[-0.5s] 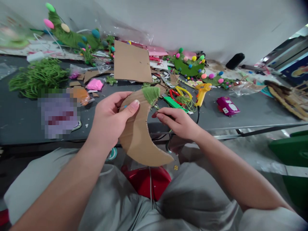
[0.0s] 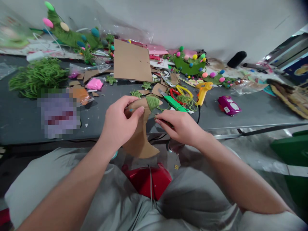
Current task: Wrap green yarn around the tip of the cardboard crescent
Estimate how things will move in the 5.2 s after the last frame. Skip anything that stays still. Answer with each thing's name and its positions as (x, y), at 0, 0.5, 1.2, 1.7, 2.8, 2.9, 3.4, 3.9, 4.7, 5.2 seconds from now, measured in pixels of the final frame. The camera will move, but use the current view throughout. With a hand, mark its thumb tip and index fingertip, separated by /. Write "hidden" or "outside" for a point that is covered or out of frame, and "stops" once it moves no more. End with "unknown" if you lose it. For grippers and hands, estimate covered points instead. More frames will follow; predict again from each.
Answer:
cardboard crescent with green-wrapped tip: (139, 132) (146, 159) (138, 164) (128, 162) (115, 169) (112, 172) (100, 179) (85, 187) (111, 170) (118, 159)
long strand of green yarn: (158, 112) (164, 123) (167, 121) (164, 117) (197, 99) (198, 88) (187, 108) (177, 113) (150, 127) (149, 119)
left hand: (144, 109)/(142, 102) (161, 135)/(157, 129) (164, 132)/(158, 131) (154, 127)/(153, 126) (145, 132)/(149, 133) (145, 134)/(148, 135) (133, 153)/(136, 161) (130, 153)/(137, 156) (149, 134)/(142, 125) (146, 128)/(139, 120)
right hand: (158, 123)/(155, 123) (159, 128)/(160, 127) (159, 127)/(160, 124) (170, 114)/(168, 113) (223, 71)/(207, 63) (233, 71)/(228, 48) (222, 78)/(261, 35) unknown

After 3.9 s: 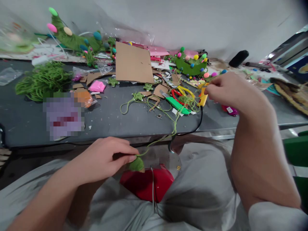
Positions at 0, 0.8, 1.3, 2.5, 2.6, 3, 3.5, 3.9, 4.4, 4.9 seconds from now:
cardboard crescent with green-wrapped tip: (90, 189) (116, 172) (123, 162) (131, 157) (126, 164) (125, 165) (133, 154) (134, 141) (124, 164) (126, 167)
long strand of green yarn: (179, 115) (153, 129) (152, 122) (152, 127) (153, 130) (156, 127) (158, 118) (150, 122) (154, 130) (160, 126)
left hand: (134, 155)/(140, 158) (152, 136)/(145, 127) (149, 131)/(142, 122) (148, 127)/(149, 121) (151, 131)/(152, 126) (150, 137)/(155, 129) (150, 128)/(152, 120) (141, 116)/(139, 107) (148, 133)/(151, 128) (154, 134)/(156, 130)

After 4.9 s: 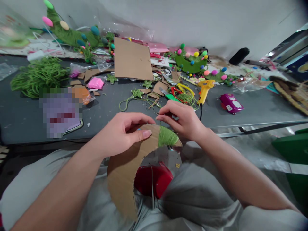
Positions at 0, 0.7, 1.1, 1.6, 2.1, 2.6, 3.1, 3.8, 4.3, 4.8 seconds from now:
cardboard crescent with green-wrapped tip: (125, 163) (133, 138) (134, 140) (122, 164) (130, 156) (134, 137) (125, 160) (133, 153) (137, 139) (130, 155)
long strand of green yarn: (160, 123) (152, 119) (153, 119) (155, 133) (159, 118) (149, 120) (154, 130) (157, 116) (154, 119) (154, 126)
left hand: (153, 131)/(155, 126) (142, 111)/(139, 103) (143, 114)/(141, 107) (152, 134)/(155, 130) (153, 125)/(152, 120) (140, 114)/(140, 105) (147, 129)/(152, 126) (149, 124)/(150, 119) (143, 113)/(140, 107) (145, 124)/(149, 120)
right hand: (159, 119)/(161, 119) (155, 125)/(153, 127) (155, 127)/(157, 130) (156, 132)/(158, 130) (162, 116)/(162, 119) (152, 128)/(150, 129) (155, 130)/(159, 129) (161, 117)/(161, 119) (155, 126)/(154, 129) (158, 128)/(160, 130)

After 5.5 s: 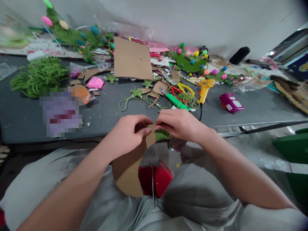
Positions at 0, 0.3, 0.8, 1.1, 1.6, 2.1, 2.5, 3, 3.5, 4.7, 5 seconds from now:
cardboard crescent with green-wrapped tip: (129, 160) (129, 162) (137, 147) (136, 137) (136, 156) (131, 161) (137, 153) (141, 140) (136, 141) (134, 100) (117, 82)
long strand of green yarn: (156, 128) (158, 126) (158, 113) (155, 118) (158, 126) (162, 130) (162, 120) (158, 110) (156, 123) (172, 127) (172, 126)
left hand: (150, 129)/(154, 126) (155, 130)/(156, 128) (152, 120)/(150, 115) (144, 111)/(142, 105) (152, 124)/(152, 121) (158, 133)/(160, 131) (157, 127)/(156, 123) (153, 117)/(150, 112) (145, 115)/(144, 109) (151, 128)/(153, 128) (159, 116)/(157, 117)
right hand: (157, 127)/(160, 128) (159, 126)/(161, 125) (162, 117)/(161, 121) (156, 125)/(154, 129) (158, 131)/(161, 133) (161, 129)/(165, 128) (163, 119)/(167, 122) (163, 118)/(164, 121) (158, 129)/(161, 132) (165, 112)/(168, 115) (163, 107)/(168, 112)

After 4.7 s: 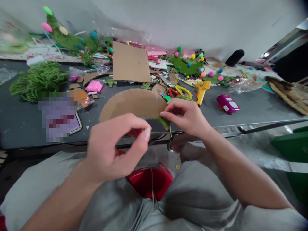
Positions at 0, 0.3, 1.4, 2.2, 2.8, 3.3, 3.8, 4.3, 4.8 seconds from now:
cardboard crescent with green-wrapped tip: (132, 103) (115, 87) (87, 71) (100, 73) (108, 74) (119, 75) (117, 73) (129, 75) (128, 76)
long strand of green yarn: (170, 128) (170, 128) (173, 111) (173, 108) (175, 105) hidden hidden (180, 112) (179, 116)
left hand: (148, 130)/(151, 131) (156, 118)/(155, 119) (139, 106)/(136, 111) unknown
right hand: (162, 115)/(166, 117) (161, 110)/(166, 114) (177, 97)/(178, 104) (179, 112)/(172, 112) (180, 104)/(178, 103) (232, 67)/(226, 72) (220, 37)/(214, 35) (171, 104)/(169, 104) (167, 105)/(164, 104)

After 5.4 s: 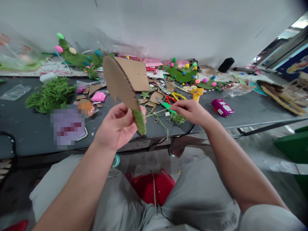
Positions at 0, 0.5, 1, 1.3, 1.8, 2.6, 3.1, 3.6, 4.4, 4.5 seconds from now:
cardboard crescent with green-wrapped tip: (121, 83) (77, 78) (24, 71) (121, 86) (127, 89) (114, 90) (123, 91) (129, 91) (131, 93) (132, 91)
long strand of green yarn: (175, 116) (188, 110) (161, 121) (161, 121) (159, 128) (158, 126) (158, 127) (158, 129) stops
right hand: (173, 108)/(171, 111) (195, 105)/(192, 104) (237, 96)/(227, 88) (170, 123)/(161, 106) (153, 124)/(155, 125) (162, 121)/(164, 122) (153, 121)/(159, 119) (157, 127)/(155, 116) (156, 129)/(154, 124) (156, 126)/(154, 122)

